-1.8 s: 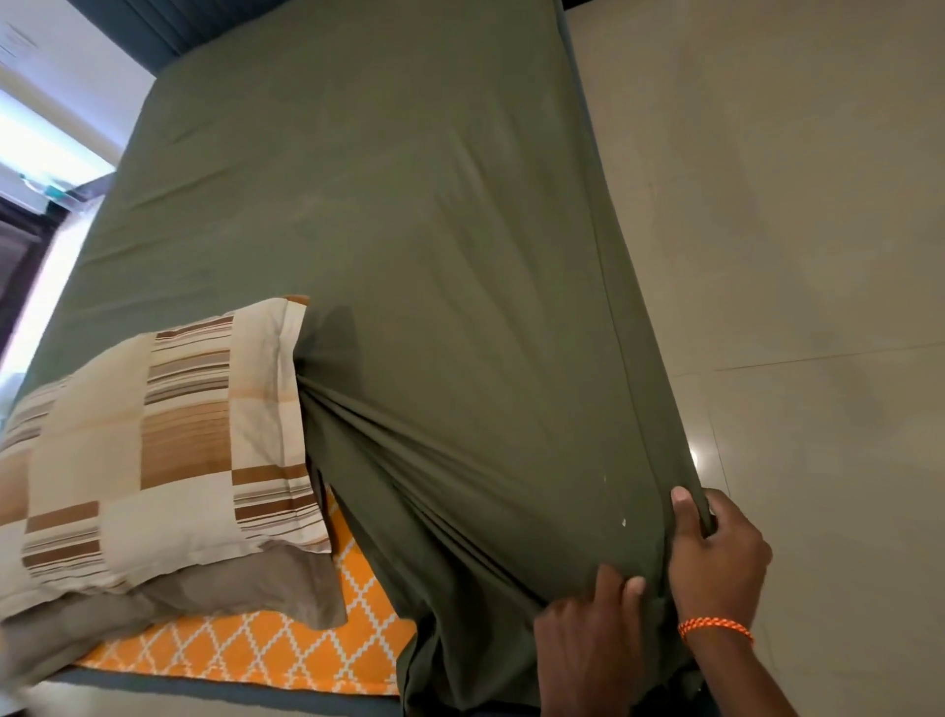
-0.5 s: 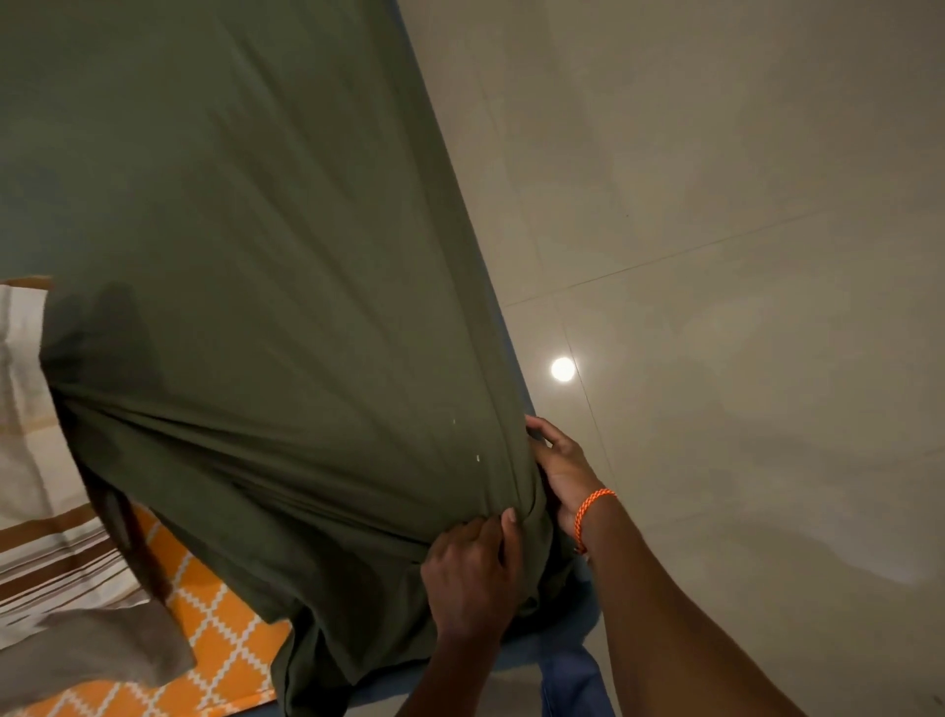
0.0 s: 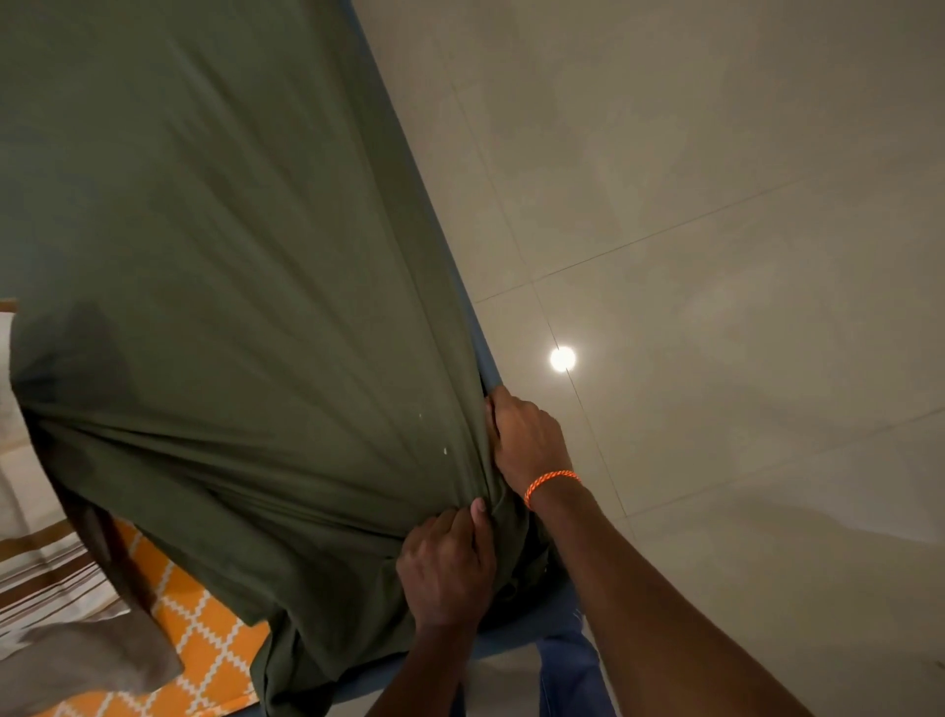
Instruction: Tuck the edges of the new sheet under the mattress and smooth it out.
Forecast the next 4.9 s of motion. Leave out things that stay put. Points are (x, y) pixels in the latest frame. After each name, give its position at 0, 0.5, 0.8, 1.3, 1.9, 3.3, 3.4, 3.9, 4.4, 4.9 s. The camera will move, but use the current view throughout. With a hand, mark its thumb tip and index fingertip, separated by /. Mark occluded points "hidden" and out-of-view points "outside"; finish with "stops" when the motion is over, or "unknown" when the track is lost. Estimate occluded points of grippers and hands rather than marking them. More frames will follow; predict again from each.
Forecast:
olive green bed sheet: (251, 318) (256, 333) (260, 338) (228, 345) (192, 361) (177, 401) (150, 407) outside outside outside
cream and brown patchwork pillow: (33, 532) (33, 532) (33, 532) (33, 532) (33, 532) (33, 532) (33, 532) (33, 532) (33, 532) outside
left hand: (472, 501)/(471, 542) (470, 502)/(472, 541) (471, 501)/(471, 541) (470, 501)/(472, 543) (464, 503)/(468, 541) (454, 515)/(459, 553) (454, 522)/(459, 553) (293, 571)/(288, 551) (106, 651)/(102, 639) outside
right hand: (492, 407)/(492, 412) (498, 423)/(489, 423) (491, 403)/(484, 412) (520, 445)/(520, 420) (493, 432)/(477, 435) (516, 427)/(510, 453) (515, 422)/(507, 437) (255, 522)/(265, 481) (338, 548)/(327, 525) outside

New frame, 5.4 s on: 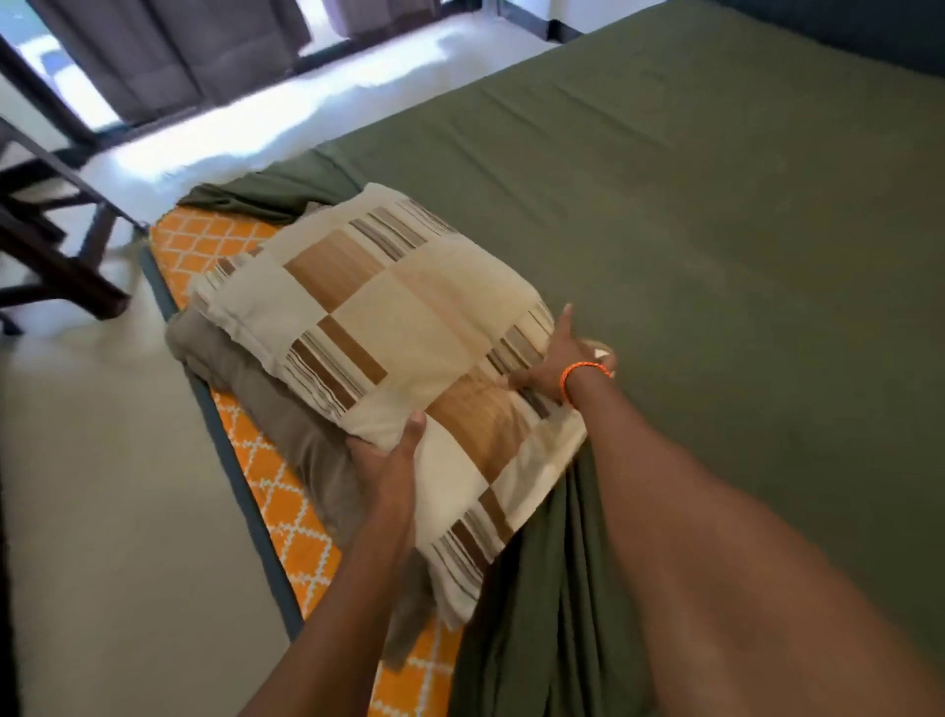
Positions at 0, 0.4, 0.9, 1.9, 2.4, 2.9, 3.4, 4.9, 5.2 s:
olive green bed sheet: (679, 281) (679, 281) (679, 281) (679, 281) (679, 281) (679, 281) (643, 410) outside outside
cream and brown patchwork pillow: (406, 355) (833, 253) (928, 283) (660, 520) stops
plain taupe pillow: (295, 436) (295, 436) (295, 436) (370, 417) (447, 376) (814, 258) (792, 323) stops
left hand: (423, 402)/(362, 408) (653, 320)/(625, 292) (766, 329)/(716, 307) (270, 452)/(271, 461) (386, 366)/(363, 348) (844, 281)/(724, 254) (591, 566)/(497, 533) outside outside
right hand: (499, 382)/(561, 316) (724, 311)/(724, 301) (890, 312)/(904, 297) (395, 423)/(420, 407) (534, 307)/(548, 302) outside (687, 535)/(669, 505) outside outside

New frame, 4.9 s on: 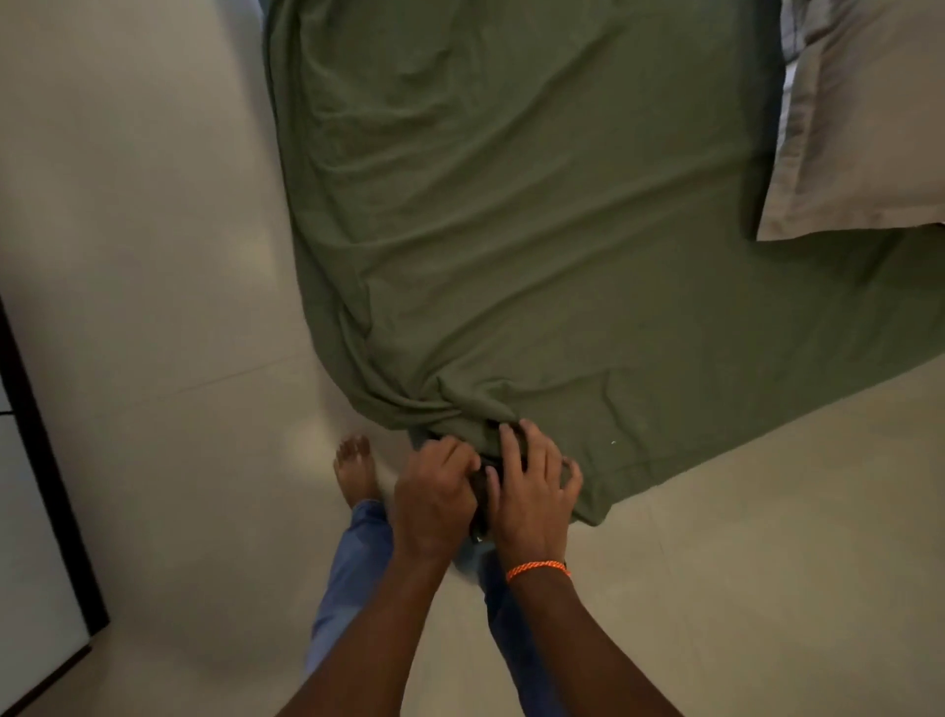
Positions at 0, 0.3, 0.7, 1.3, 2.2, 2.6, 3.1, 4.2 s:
olive green bed sheet: (546, 222) (554, 240) (550, 244) (561, 263) (565, 258) (574, 245) (569, 246) (576, 253)
left hand: (460, 471)/(472, 467) (460, 487)/(465, 445) (463, 504)/(456, 504) (457, 527)/(461, 530) (476, 525)/(468, 513) (489, 481)/(485, 444) unknown
right hand: (494, 468)/(509, 432) (481, 492)/(474, 491) (477, 503)/(475, 508) (523, 551)/(515, 554) (488, 573)/(486, 574) (399, 424)/(406, 358) (451, 418)/(438, 404) (415, 389)/(420, 380)

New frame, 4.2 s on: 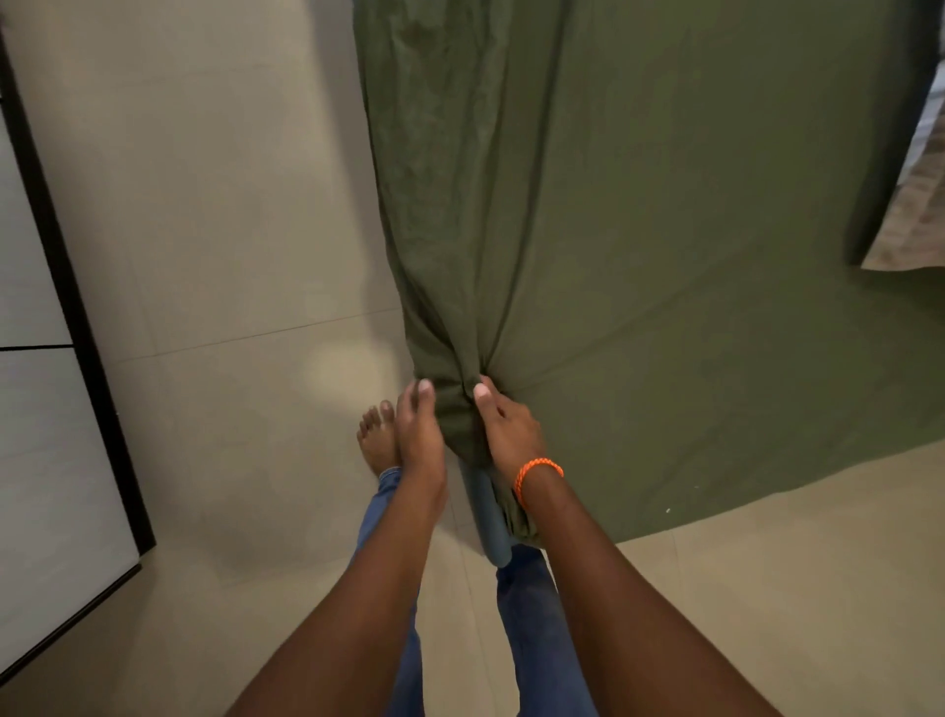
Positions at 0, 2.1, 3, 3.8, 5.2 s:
olive green bed sheet: (650, 251) (679, 281) (630, 251) (624, 190) (630, 119)
left hand: (417, 376)/(403, 380) (508, 322)/(497, 350) (435, 276)/(445, 289) (456, 235)/(449, 240) (428, 158)/(433, 158)
right hand: (478, 392)/(480, 379) (477, 494)/(490, 482) (440, 328)/(452, 293) (434, 282)/(446, 272) (399, 168)/(448, 151)

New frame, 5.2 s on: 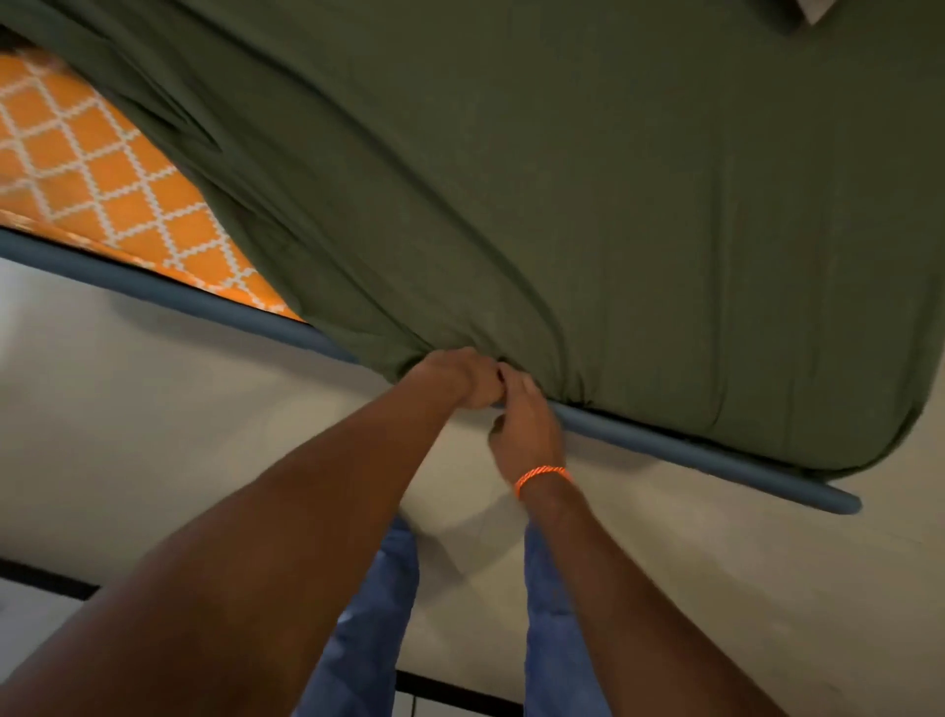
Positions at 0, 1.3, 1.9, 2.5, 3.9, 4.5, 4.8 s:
olive green bed sheet: (576, 200) (515, 163) (435, 171) (336, 153) (334, 134) (328, 119) (291, 117)
left hand: (502, 388)/(489, 375) (401, 381)/(409, 361) (268, 306)/(284, 267) (217, 352)/(227, 341) (266, 333)/(250, 315) (241, 326)/(243, 318) (158, 308)/(169, 308)
right hand: (502, 420)/(500, 365) (409, 395)/(418, 347) (379, 379)/(399, 366) (242, 368)/(239, 323) (276, 343)/(279, 330) (279, 332)/(295, 312) (250, 343)/(271, 331)

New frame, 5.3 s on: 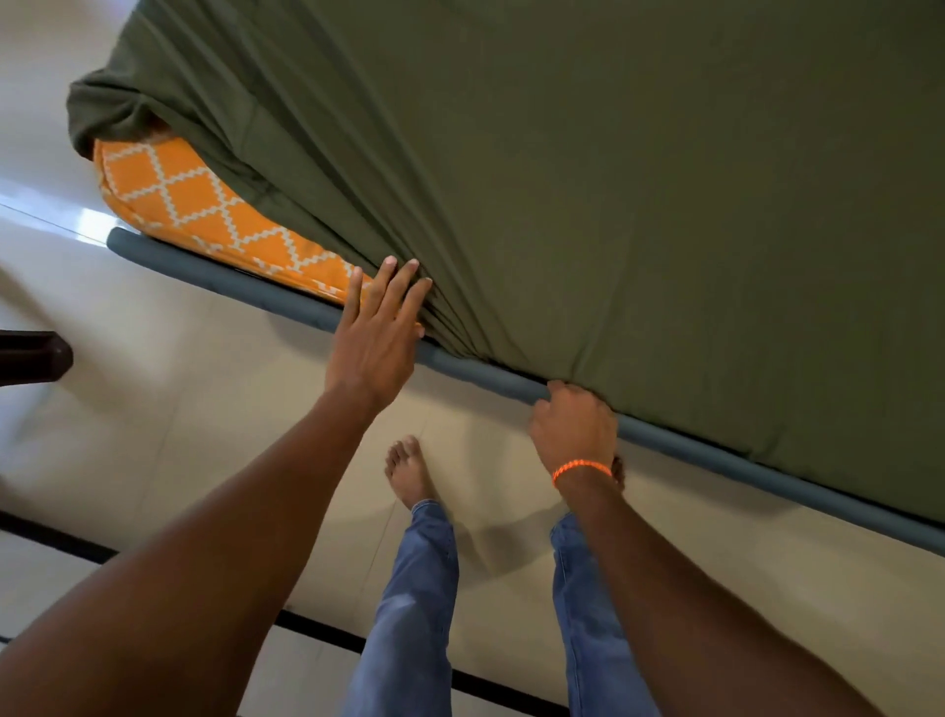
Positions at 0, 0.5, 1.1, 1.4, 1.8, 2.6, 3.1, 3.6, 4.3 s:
olive green bed sheet: (591, 200) (501, 186) (493, 168) (504, 153) (520, 145) (427, 102) (352, 79) (312, 60) (263, 44)
left hand: (418, 325)/(421, 275) (376, 336)/(367, 338) (322, 358)/(336, 317) (348, 332)/(345, 328) (367, 307)/(347, 314) (201, 197)/(167, 199) (159, 168)/(178, 152) (109, 159)/(138, 163) (74, 180)/(79, 186)
right hand: (551, 405)/(553, 410) (402, 370)/(393, 341) (381, 363)/(394, 329) (382, 346)/(389, 347) (403, 374)/(394, 355) (294, 260)/(299, 256) (232, 242)/(230, 223) (181, 252)/(182, 249) (112, 221)/(111, 218)

